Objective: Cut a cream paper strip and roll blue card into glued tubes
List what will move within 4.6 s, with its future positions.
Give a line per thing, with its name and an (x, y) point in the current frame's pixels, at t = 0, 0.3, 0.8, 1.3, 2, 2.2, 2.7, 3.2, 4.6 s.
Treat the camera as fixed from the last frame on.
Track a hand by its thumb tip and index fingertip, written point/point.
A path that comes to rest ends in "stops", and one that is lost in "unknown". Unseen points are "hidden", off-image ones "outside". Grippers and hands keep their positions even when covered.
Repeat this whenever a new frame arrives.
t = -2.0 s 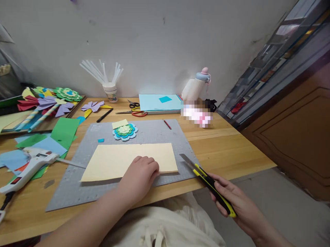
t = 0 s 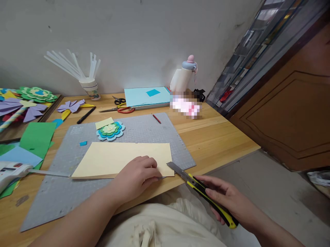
yellow and black utility knife: (203, 192) (203, 188) (203, 181) (205, 177) (201, 190) (194, 191) (198, 188) (205, 182) (196, 191)
cream paper sheet: (125, 159) (126, 157) (124, 157) (124, 157) (125, 157) (124, 157) (128, 158) (136, 158) (137, 159)
left hand: (156, 176)/(162, 180) (156, 170)/(161, 172) (157, 164)/(161, 167) (156, 164)/(157, 168) (155, 166)/(157, 167) (155, 166)/(157, 166) (141, 169)/(140, 173) (147, 169)/(149, 173) (148, 169)/(146, 173)
right hand: (203, 188)/(194, 178) (203, 184)/(193, 174) (202, 179)/(193, 169) (204, 174)/(194, 167) (195, 185)/(186, 177) (190, 186)/(180, 177) (195, 184)/(184, 174) (203, 178)/(193, 169) (190, 187)/(180, 177)

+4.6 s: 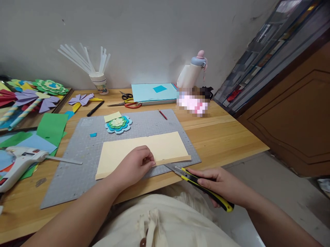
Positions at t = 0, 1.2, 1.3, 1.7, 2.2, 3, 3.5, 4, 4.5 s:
yellow and black utility knife: (200, 185) (190, 184) (187, 186) (183, 189) (181, 184) (181, 188) (176, 191) (182, 180) (185, 179)
cream paper sheet: (143, 152) (148, 151) (147, 151) (148, 151) (144, 145) (148, 148) (149, 149) (152, 142) (156, 143)
narrow cream paper strip: hidden (152, 164) (152, 165) (153, 166) (155, 158) (152, 164) (153, 165) (164, 157) (161, 156)
left hand: (154, 162)/(152, 165) (142, 166)/(139, 170) (141, 167)/(138, 170) (142, 166)/(138, 169) (146, 160)/(142, 164) (128, 169)/(125, 176) (128, 169)/(126, 175) (140, 163)/(139, 168) (136, 165)/(133, 171)
right hand: (194, 181)/(185, 171) (186, 184)/(178, 172) (185, 184)/(177, 173) (181, 186)/(172, 175) (178, 181)/(170, 169) (176, 186)/(170, 175) (170, 189)/(165, 177) (176, 178)/(170, 167) (180, 177)/(173, 167)

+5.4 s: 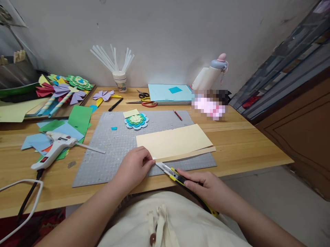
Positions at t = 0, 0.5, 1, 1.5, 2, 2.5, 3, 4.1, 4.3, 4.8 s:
yellow and black utility knife: (186, 185) (192, 178) (196, 178) (231, 179) (224, 175) (207, 176) (195, 180) (170, 147) (174, 148) (173, 149)
cream paper sheet: (173, 141) (175, 142) (173, 139) (214, 110) (129, 105) (129, 144) (129, 142) (130, 138) (130, 138) (134, 136)
narrow cream paper strip: (177, 157) (179, 155) (181, 152) (177, 110) (126, 127) (121, 156) (121, 155) (126, 150) (126, 151) (110, 160)
left hand: (154, 160)/(150, 164) (145, 164)/(144, 167) (154, 161)/(151, 164) (154, 144)/(149, 149) (155, 153)/(152, 152) (158, 179)/(155, 184) (148, 167)/(154, 159) (140, 160)/(146, 159) (138, 157)/(145, 155) (142, 164)/(149, 162)
right hand: (185, 182)/(177, 170) (192, 185)/(184, 166) (200, 184)/(190, 166) (239, 184)/(214, 163) (230, 179)/(210, 166) (208, 176)/(199, 166) (193, 175)/(187, 167) (172, 150)/(163, 145) (174, 148)/(164, 146) (174, 151)/(167, 144)

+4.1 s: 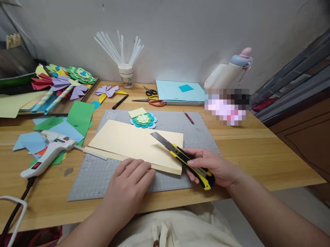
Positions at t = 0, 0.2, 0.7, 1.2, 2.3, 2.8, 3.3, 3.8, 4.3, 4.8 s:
yellow and black utility knife: (184, 158) (188, 160) (186, 159) (197, 165) (207, 178) (204, 179) (207, 174) (212, 184) (218, 175) (216, 176)
narrow cream paper strip: (132, 161) (132, 161) (112, 173) (133, 161) stops
left hand: (148, 173)/(155, 172) (146, 169)/(153, 167) (150, 179)/(158, 175) (158, 178)/(172, 171) (155, 177)/(168, 172) stops
right hand: (187, 163)/(174, 153) (190, 160)/(176, 155) (188, 164)/(177, 151) (203, 169)/(192, 158) (219, 187)/(199, 173) (215, 188)/(196, 174) (210, 182)/(210, 186) (210, 179)/(208, 190) (215, 158)/(213, 178) (212, 159)/(209, 176)

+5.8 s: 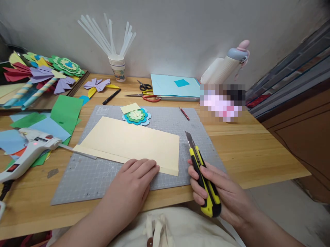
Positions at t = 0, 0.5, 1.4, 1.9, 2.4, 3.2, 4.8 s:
yellow and black utility knife: (202, 175) (199, 173) (187, 171) (186, 171) (187, 172) (190, 170) hidden
right hand: (200, 167)/(193, 163) (199, 169)/(190, 156) (199, 174)/(178, 166) (198, 174)/(178, 167) (199, 174)/(178, 167) (204, 181)/(177, 169) unknown

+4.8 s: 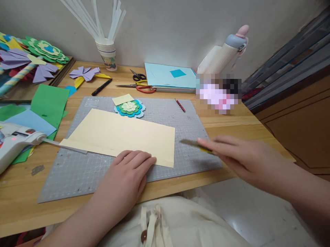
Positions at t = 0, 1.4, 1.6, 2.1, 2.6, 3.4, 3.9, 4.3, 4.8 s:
cream paper sheet: (124, 134) (94, 117) (122, 33) (150, 107) (152, 102) (143, 109) (162, 94) (182, 76) (155, 62)
narrow cream paper strip: (115, 153) (84, 153) (34, 131) (127, 129) (72, 158) (132, 149) (131, 148) (48, 95) (103, 132)
left hand: (144, 169)/(157, 161) (129, 188)/(134, 188) (137, 166)/(124, 156) (154, 155)/(152, 141) (148, 153)/(146, 160) (151, 165)/(154, 170) (144, 170)/(140, 182) (123, 156)/(121, 167) (127, 156)/(129, 167)

